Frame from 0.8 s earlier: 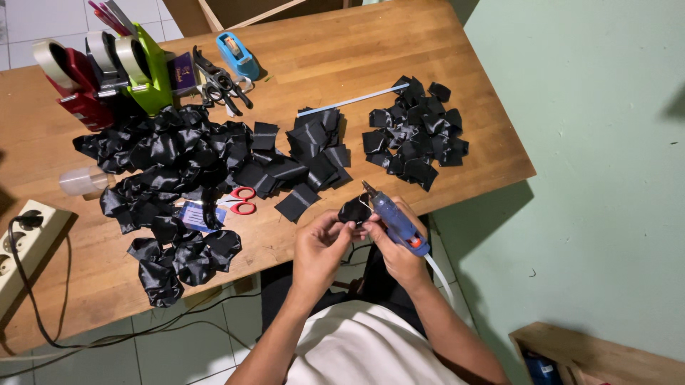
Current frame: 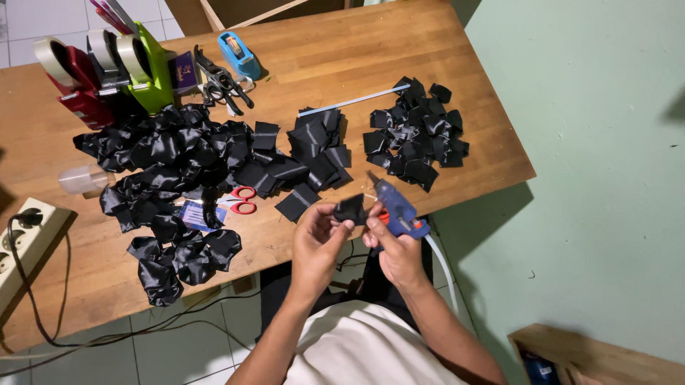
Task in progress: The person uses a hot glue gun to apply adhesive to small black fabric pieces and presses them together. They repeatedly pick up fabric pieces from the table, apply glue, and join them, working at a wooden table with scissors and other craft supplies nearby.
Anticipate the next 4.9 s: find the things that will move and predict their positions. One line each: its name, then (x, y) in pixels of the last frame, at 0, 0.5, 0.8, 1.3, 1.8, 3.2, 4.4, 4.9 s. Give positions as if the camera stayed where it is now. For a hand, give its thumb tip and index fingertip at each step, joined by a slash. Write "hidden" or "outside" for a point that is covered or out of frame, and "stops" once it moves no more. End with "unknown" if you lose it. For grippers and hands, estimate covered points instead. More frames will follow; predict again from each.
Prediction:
blue hot glue gun: (395, 209) (395, 204) (392, 204) (400, 205) (443, 183) (385, 222) (391, 218) (388, 229)
black fabric square: (296, 202) (296, 202) (296, 202) (296, 202) (296, 202) (331, 214) (355, 234) (348, 240)
left hand: (351, 223)/(344, 213) (351, 227)/(342, 214) (353, 226)/(343, 214) (351, 228)/(342, 209) (295, 215)/(266, 207) (319, 213)/(321, 204) (344, 220)/(352, 232) (358, 222)/(359, 229)
right hand: (366, 218)/(371, 210) (359, 228)/(367, 208) (359, 228)/(368, 206) (378, 216)/(374, 206) (415, 187)/(415, 180) (379, 222)/(379, 234) (364, 226)/(364, 219) (364, 226)/(359, 227)

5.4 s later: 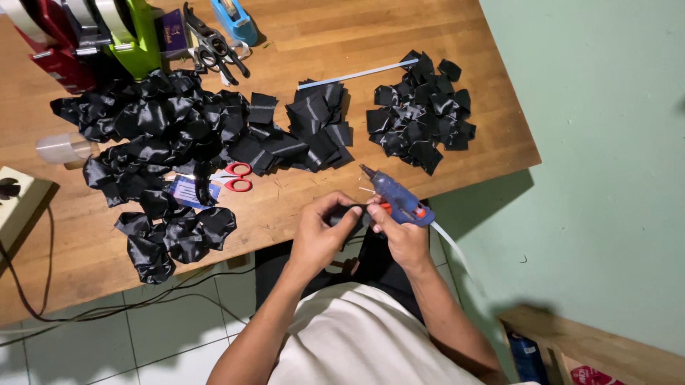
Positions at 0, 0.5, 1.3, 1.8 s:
blue hot glue gun: (397, 198) (394, 196) (393, 209) (411, 189)
left hand: (358, 211)/(359, 212) (356, 209)/(363, 204) (333, 191)/(342, 185) (351, 199)/(358, 193)
right hand: (369, 207)/(372, 203) (369, 204)/(373, 201) (380, 209)/(394, 219) (382, 198)/(384, 192)

